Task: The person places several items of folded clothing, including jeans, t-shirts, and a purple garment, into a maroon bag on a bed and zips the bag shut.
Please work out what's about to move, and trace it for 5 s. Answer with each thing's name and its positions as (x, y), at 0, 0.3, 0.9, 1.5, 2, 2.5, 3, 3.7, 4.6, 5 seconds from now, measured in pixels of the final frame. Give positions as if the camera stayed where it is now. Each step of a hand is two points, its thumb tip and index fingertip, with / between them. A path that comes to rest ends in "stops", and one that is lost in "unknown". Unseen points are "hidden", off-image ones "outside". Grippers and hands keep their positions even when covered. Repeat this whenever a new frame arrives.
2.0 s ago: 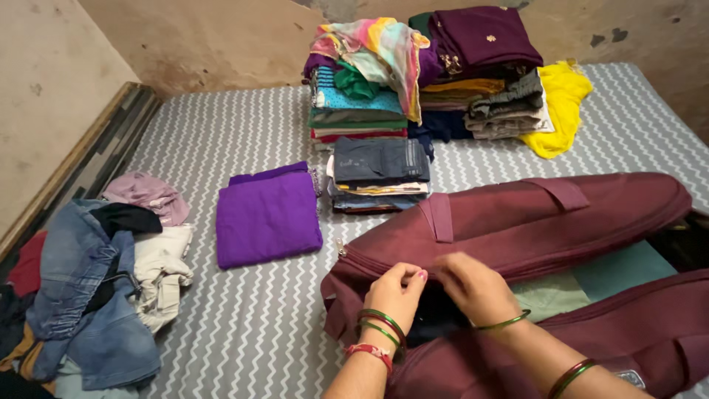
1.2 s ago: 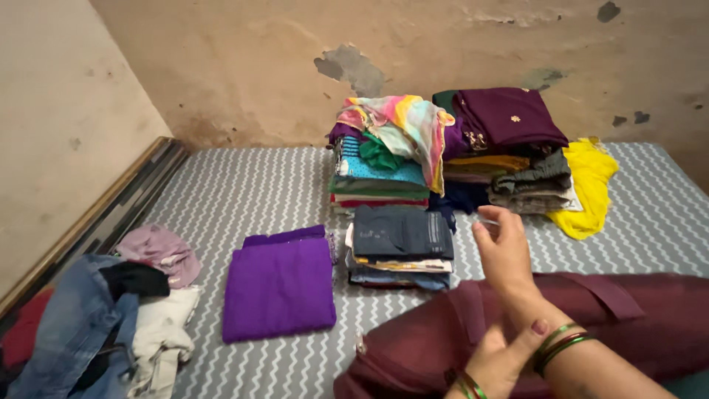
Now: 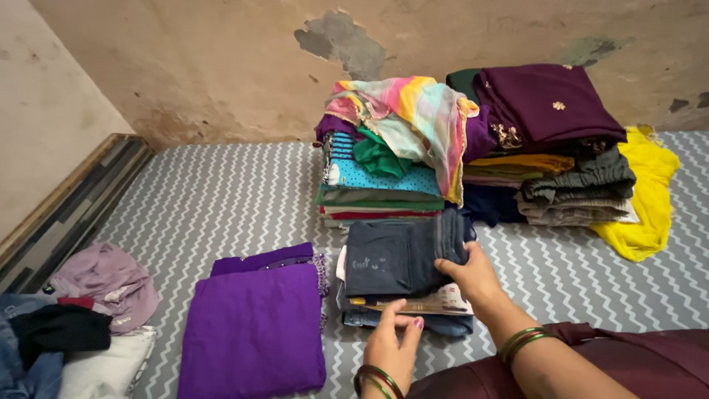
dark navy folded shorts: (404, 255) (450, 255) outside outside outside outside outside outside outside outside
maroon duffel bag: (576, 375) (576, 375) (576, 375) outside (582, 396) (572, 388) (593, 392) outside outside outside
left hand: (418, 322)/(403, 301) (398, 310)/(361, 281) outside outside outside outside outside outside outside outside
right hand: (438, 263)/(452, 252) (471, 243)/(485, 216) outside outside outside outside outside outside outside outside

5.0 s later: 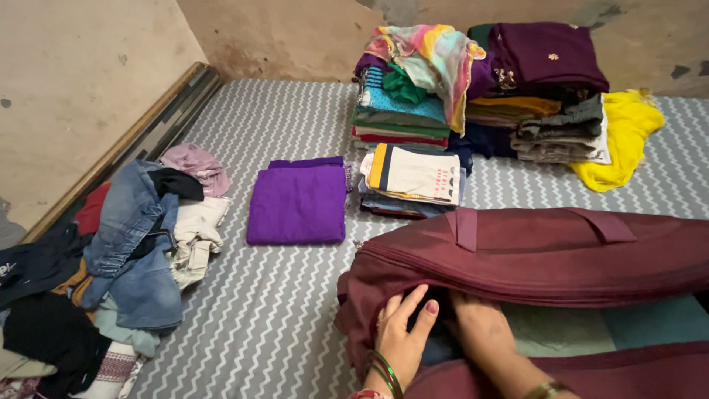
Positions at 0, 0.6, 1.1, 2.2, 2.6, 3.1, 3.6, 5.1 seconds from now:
dark navy folded shorts: (440, 341) (450, 329) (450, 329) hidden hidden hidden hidden hidden
yellow and white printed tank top: (414, 174) (414, 174) (414, 174) (417, 180) (415, 176) (415, 174) (397, 191) (486, 382)
left hand: (434, 306)/(424, 286) (434, 301)/(435, 307) (421, 238)/(418, 237) (407, 202)/(390, 180) (413, 208)/(403, 189) (414, 206)/(403, 190) (375, 200)/(393, 196) (439, 353)/(433, 331)
right hand: (450, 323)/(452, 291) (452, 360)/(444, 350) (465, 246)/(466, 240) (446, 182)/(453, 188) (444, 171)/(448, 180) (437, 164)/(440, 164) (394, 201)/(385, 193) (497, 366)/(486, 362)

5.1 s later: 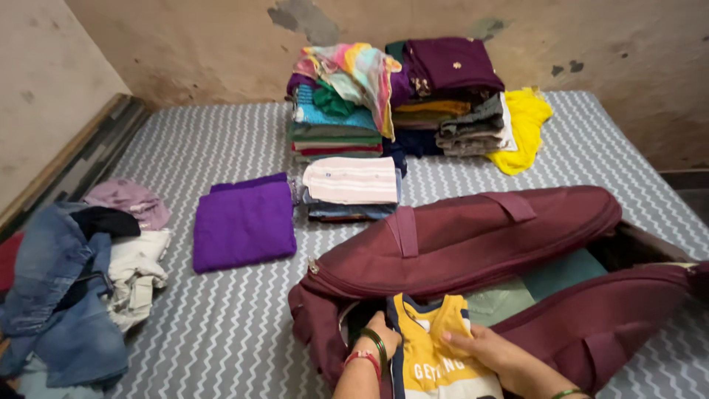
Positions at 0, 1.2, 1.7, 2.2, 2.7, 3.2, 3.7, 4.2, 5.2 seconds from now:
yellow and white printed tank top: (441, 355) (412, 328) (402, 323) (395, 325) (401, 337) (394, 315) (400, 318) (398, 328) (403, 308)
left hand: (399, 338)/(392, 320) (376, 310)/(359, 298) (385, 329)/(362, 312) (389, 327)/(376, 312) (387, 345)/(378, 323) (377, 309)/(366, 312) (378, 311)/(373, 313) (380, 312)/(374, 312) (392, 286)/(384, 255)
right hand: (447, 337)/(439, 336) (406, 291)/(402, 289) (408, 286)/(405, 276) (418, 323)/(416, 311) (431, 359)/(442, 353) (427, 310)/(441, 294) (427, 310)/(427, 305) (425, 321)/(427, 309) (473, 276)/(472, 271)

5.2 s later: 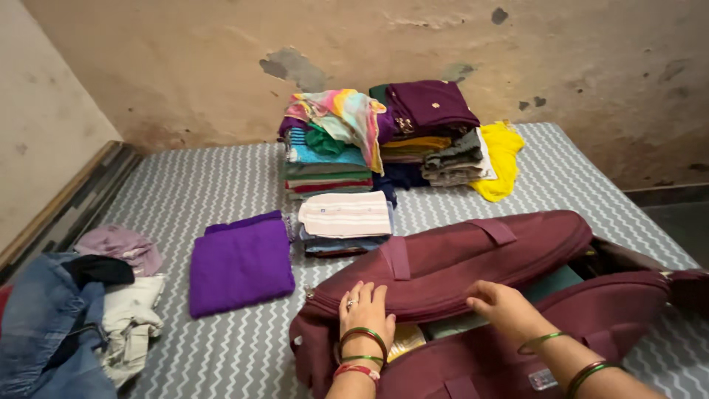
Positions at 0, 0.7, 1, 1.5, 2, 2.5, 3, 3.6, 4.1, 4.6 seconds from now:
pale pink striped shirt: (345, 215) (345, 215) (345, 215) (346, 215) (366, 181) (445, 180) (544, 266) (543, 320) (538, 320) (521, 301)
maroon duffel bag: (476, 313) (476, 313) (476, 313) (476, 313) (476, 313) (476, 313) (476, 313) (476, 313) (430, 311) (437, 310)
left hand: (391, 318)/(382, 287) (353, 256)/(342, 240) (359, 244)/(347, 232) (365, 247)/(346, 222) (365, 212)/(347, 175) (418, 205)/(424, 167) (502, 255)/(498, 251) (493, 300)/(482, 310) (492, 264)/(480, 268) (498, 274)/(478, 276)
right hand: (468, 302)/(467, 297) (403, 228)/(403, 227) (387, 222)/(392, 220) (379, 217)/(381, 221) (374, 167)/(371, 167) (470, 138)/(457, 143) (546, 240)/(537, 242) (551, 313)/(543, 314) (546, 304)/(542, 303) (534, 274)/(541, 276)

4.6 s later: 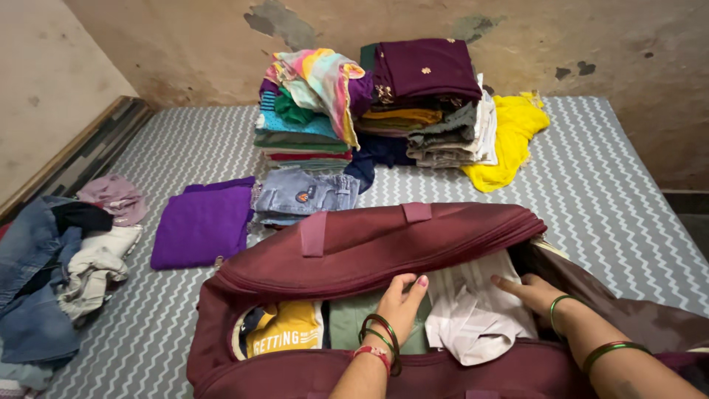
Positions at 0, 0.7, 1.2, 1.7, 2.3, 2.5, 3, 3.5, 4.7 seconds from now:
grey-blue jeans with orange patch: (307, 193) (307, 193) (307, 193) (307, 193) (307, 193) (307, 193) (307, 193) (312, 191) (217, 195)
left hand: (424, 280)/(414, 277) (436, 306)/(412, 288) (439, 309)/(427, 293) (402, 271)/(401, 263) (309, 236)/(307, 228) (300, 224)/(294, 214) (313, 230)/(305, 213) (315, 229)/(307, 212) (222, 183)/(233, 160)
right hand: (498, 283)/(516, 285) (494, 312)/(500, 298) (492, 327)/(498, 330) (470, 252)/(486, 251) (369, 207)/(374, 212) (359, 207)/(366, 208) (375, 210)/(386, 227) (357, 188)/(364, 196) (224, 124)/(230, 109)

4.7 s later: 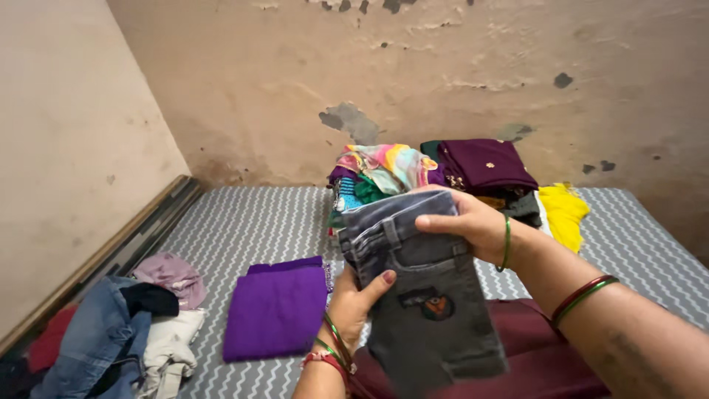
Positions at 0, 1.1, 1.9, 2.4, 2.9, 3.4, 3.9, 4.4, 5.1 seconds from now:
grey-blue jeans with orange patch: (423, 290) (484, 390) (461, 382) (472, 395) outside outside outside outside outside
maroon duffel bag: (526, 355) (521, 368) (517, 364) (524, 381) (521, 396) outside outside outside outside
left hand: (391, 274)/(378, 249) outside outside outside (419, 373)/(414, 364) (419, 340)/(406, 345) (500, 316)/(505, 340) (541, 319)/(534, 328) outside/(599, 389)
right hand: (421, 222)/(407, 206) (488, 371)/(480, 362) (469, 373)/(470, 365) (461, 364)/(458, 353) (497, 360)/(490, 357) (623, 356)/(608, 360) outside (600, 361)/(590, 356) (633, 357)/(608, 372)

